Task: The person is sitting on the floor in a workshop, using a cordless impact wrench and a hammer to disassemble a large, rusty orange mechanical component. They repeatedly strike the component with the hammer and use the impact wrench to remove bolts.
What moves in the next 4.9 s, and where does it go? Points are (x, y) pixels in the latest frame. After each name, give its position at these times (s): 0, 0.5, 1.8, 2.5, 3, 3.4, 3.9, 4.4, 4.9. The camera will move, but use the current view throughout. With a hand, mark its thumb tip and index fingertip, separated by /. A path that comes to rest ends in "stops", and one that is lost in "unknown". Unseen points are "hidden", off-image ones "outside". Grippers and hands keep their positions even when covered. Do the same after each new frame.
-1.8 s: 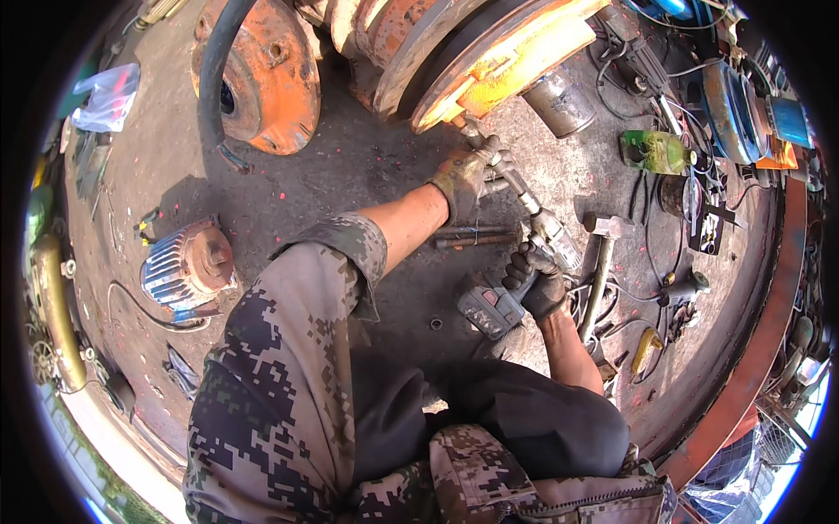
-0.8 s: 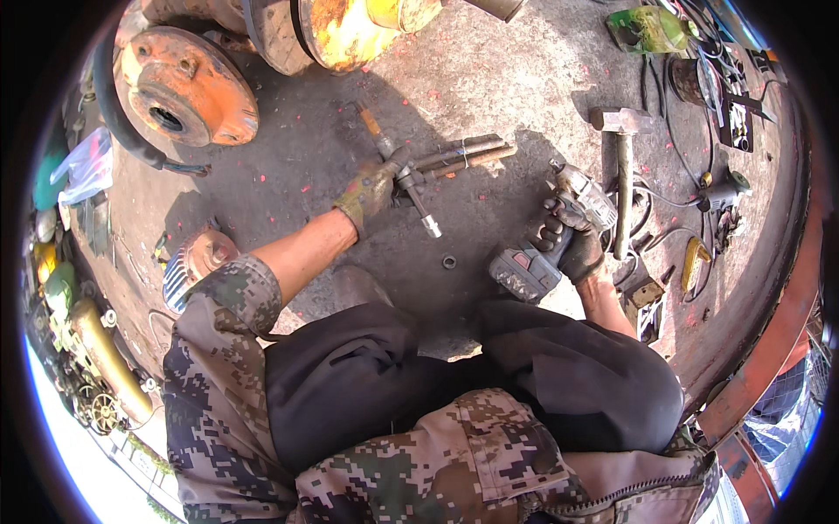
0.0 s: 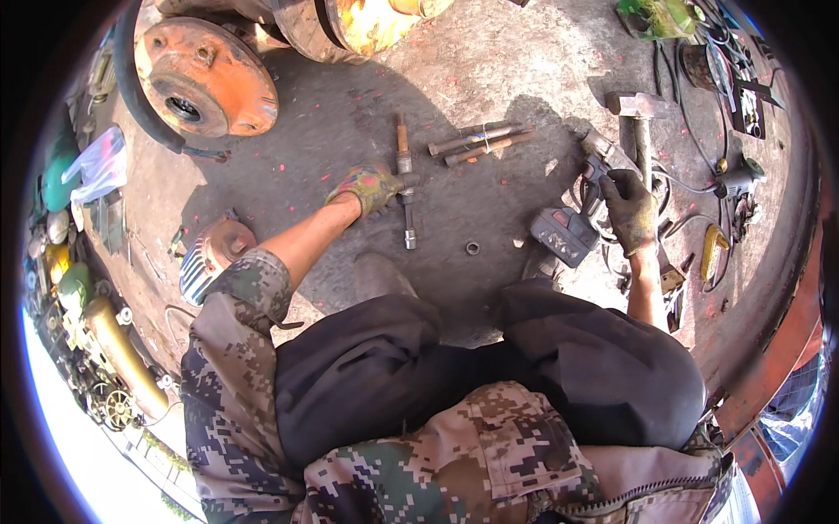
cordless impact wrench: (590, 196) (582, 219) stops
short steel bolt: hidden (710, 267) hidden (549, 61) (435, 37) hidden hidden hidden hidden
left hand: (418, 182)/(393, 194) (413, 222)/(396, 217) (388, 143)/(415, 111) unknown
right hand: (602, 180)/(607, 179) (591, 233)/(594, 228) (690, 245)/(690, 246) (558, 82)/(549, 77) (452, 44)/(456, 45) (446, 32)/(443, 23) (443, 25)/(434, 35) (439, 27)/(438, 34) (454, 16)/(441, 23)

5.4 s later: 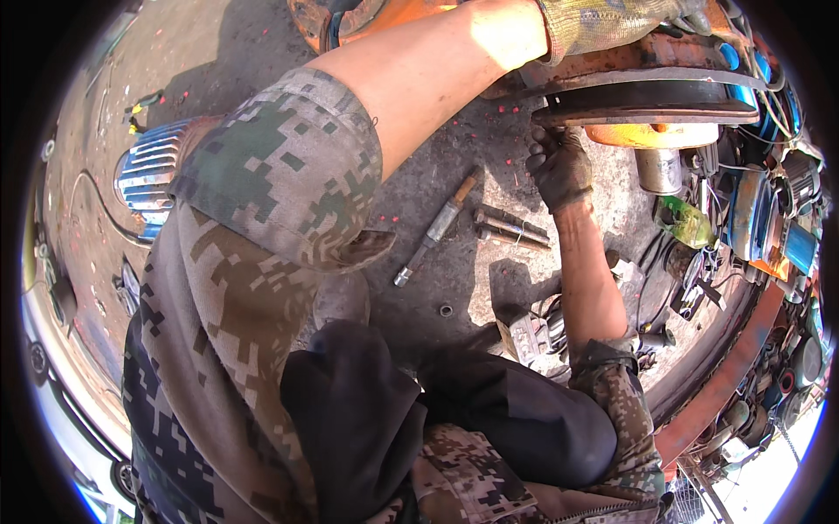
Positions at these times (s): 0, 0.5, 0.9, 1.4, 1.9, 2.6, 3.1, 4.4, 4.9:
short steel bolt: hidden hidden hidden hidden (611, 168) (645, 140) (641, 110) (652, 262) (585, 380)
left hand: (706, 4)/(696, 15) (705, 0)/(695, 14) outside/(695, 13) outside/(682, 8) (686, 23)/(680, 29) (707, 22)/(685, 39) (686, 11)/(677, 28) (672, 77)/(668, 16) (681, 60)/outside
right hand: (569, 121)/(546, 124) (571, 125)/(545, 125) (560, 124)/(542, 121) (573, 133)/(552, 138) (618, 186)/(604, 183) (635, 152)/(639, 146) (632, 110)/(639, 105) (655, 276)/(653, 276) (587, 384)/(583, 383)

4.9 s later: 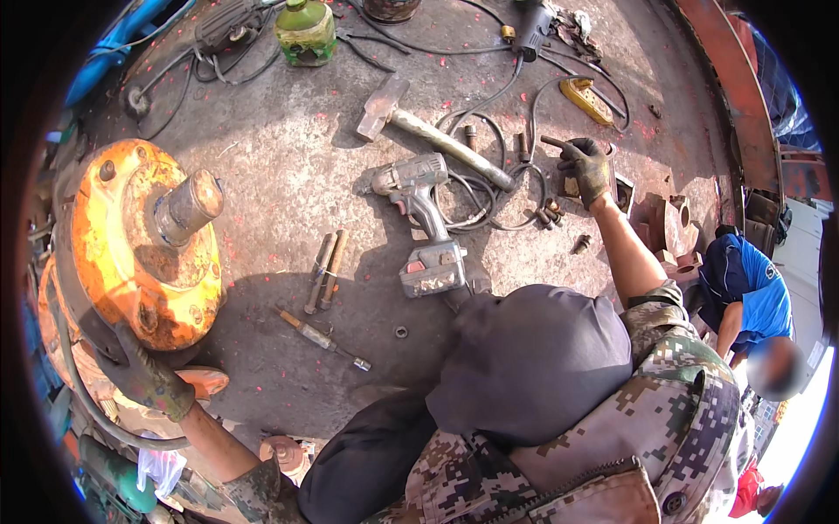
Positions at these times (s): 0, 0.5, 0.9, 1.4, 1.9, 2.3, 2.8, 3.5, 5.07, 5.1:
metal-handled hammer: (433, 135) (420, 131) (415, 128) (412, 129) (361, 118) (200, 160) (175, 157) (174, 162) (475, 262) (450, 270)
left hand: (116, 322)/(95, 329) (119, 324)/(93, 330) (87, 273)/(46, 252) (86, 244)/(65, 228) (106, 215)/(88, 220) (115, 215)/(99, 225) (115, 223)/(98, 221) (119, 222)/(102, 222) (121, 208)/(105, 219) (120, 207)/(105, 218)
right hand: (561, 142)/(562, 143) (468, 154)/(468, 139) (448, 151)/(447, 134) (450, 147)/(444, 137) (371, 146)/(375, 150) (242, 182)/(243, 193) (203, 186)/(207, 193) (205, 195)/(206, 201) (430, 271)/(432, 288) (409, 278)/(413, 294)

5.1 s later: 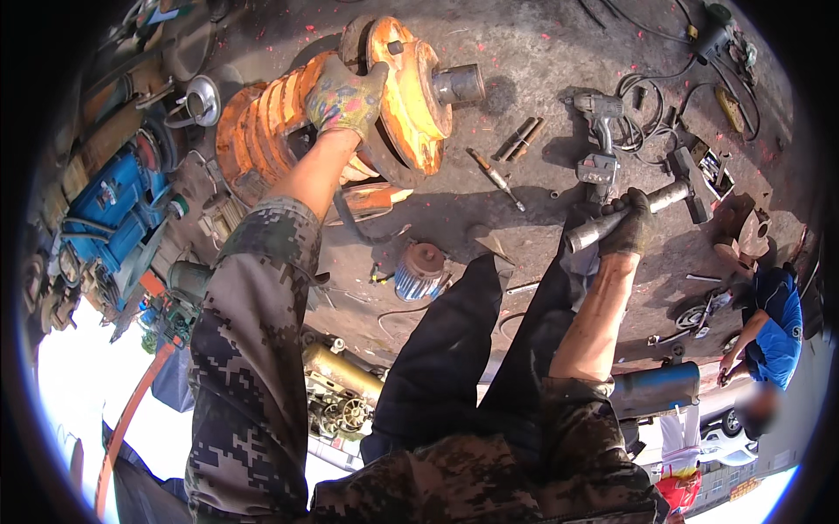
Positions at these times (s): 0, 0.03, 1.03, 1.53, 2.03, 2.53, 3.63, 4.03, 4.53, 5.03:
metal-handled hammer: (645, 207) (635, 204) (526, 185) (488, 177) (544, 92) (510, 62) (481, 69) (544, 165) (485, 189) (477, 184)
left hand: (386, 67)/(342, 68) (386, 66)/(343, 67) (382, 64)/(339, 65) (382, 68)/(341, 69) (382, 80)/(343, 78) (385, 88)/(342, 78) (391, 77)/(356, 72) (386, 73)/(345, 76) (386, 63)/(343, 67) (387, 63)/(346, 67)
right hand: (613, 186)/(612, 195) (602, 184)/(601, 193) (513, 201)/(515, 199) (475, 201)/(479, 194) (515, 87)/(517, 93) (493, 66)/(494, 72) (466, 88)/(473, 90) (527, 188)/(532, 189) (470, 218)/(473, 217) (485, 205)/(489, 207)

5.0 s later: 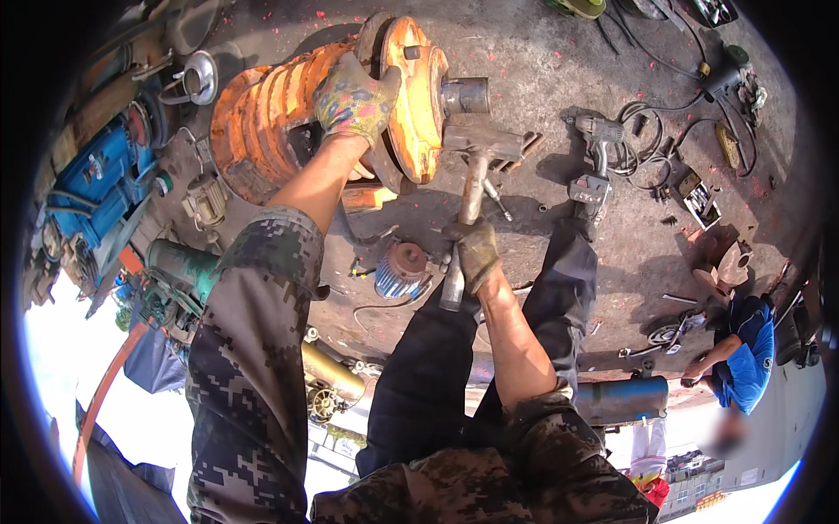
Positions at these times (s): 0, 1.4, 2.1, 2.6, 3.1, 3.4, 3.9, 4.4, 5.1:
metal-handled hammer: (471, 199) (531, 244) (474, 227) (475, 244) (437, 236) (434, 224) (428, 222) (421, 219) (389, 226)
left hand: (397, 73)/(354, 70) (408, 68)/(361, 45) (318, 265)/(321, 255) (302, 259)/(307, 250) (310, 262)/(315, 250) (329, 258)/(331, 251) (363, 255)/(357, 253) (355, 270)/(359, 258) (305, 267)/(311, 263)
right hand: (476, 220)/(480, 223) (521, 259)/(524, 266) (471, 231)/(474, 229) (468, 261)/(479, 260) (428, 249)/(444, 245) (424, 243)/(439, 251) (396, 234)/(408, 237) (409, 239)/(433, 236) (369, 236)/(407, 220)

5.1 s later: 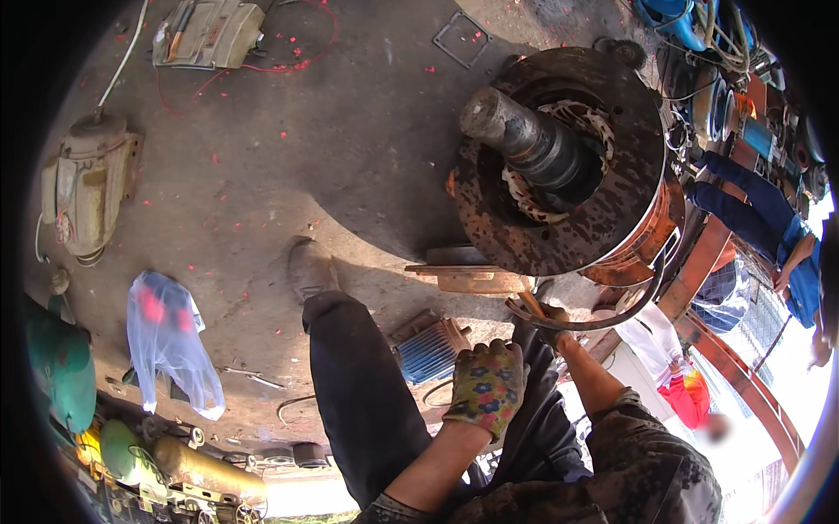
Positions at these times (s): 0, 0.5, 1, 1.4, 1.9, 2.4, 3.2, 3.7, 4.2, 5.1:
cordless impact wrench: (607, 254) (607, 254) (607, 254) (607, 254) (607, 254) (607, 254) (607, 254) (607, 254) (607, 254) (642, 255)
metal-handled hammer: (532, 304) (528, 304) (530, 303) (531, 302) (533, 300) (515, 291) (628, 304) (654, 250) (622, 219) (645, 217)
left hand: (525, 367)/(508, 361) (529, 358)/(512, 351) (532, 367)/(513, 359) (522, 361)/(503, 354) (613, 342)/(608, 343) (684, 221)/(678, 197) (648, 211)/(664, 182) (654, 213)/(665, 183) (660, 213)/(675, 188) (661, 189)/(667, 165)
right hand: (553, 317)/(525, 295) (533, 307)/(523, 300) (543, 328)/(540, 315) (540, 313)/(525, 308) (510, 316)/(506, 311) (495, 317)/(491, 312) (605, 331)/(600, 331) (640, 265)/(636, 265) (616, 241)/(617, 235) (630, 253)/(629, 241)

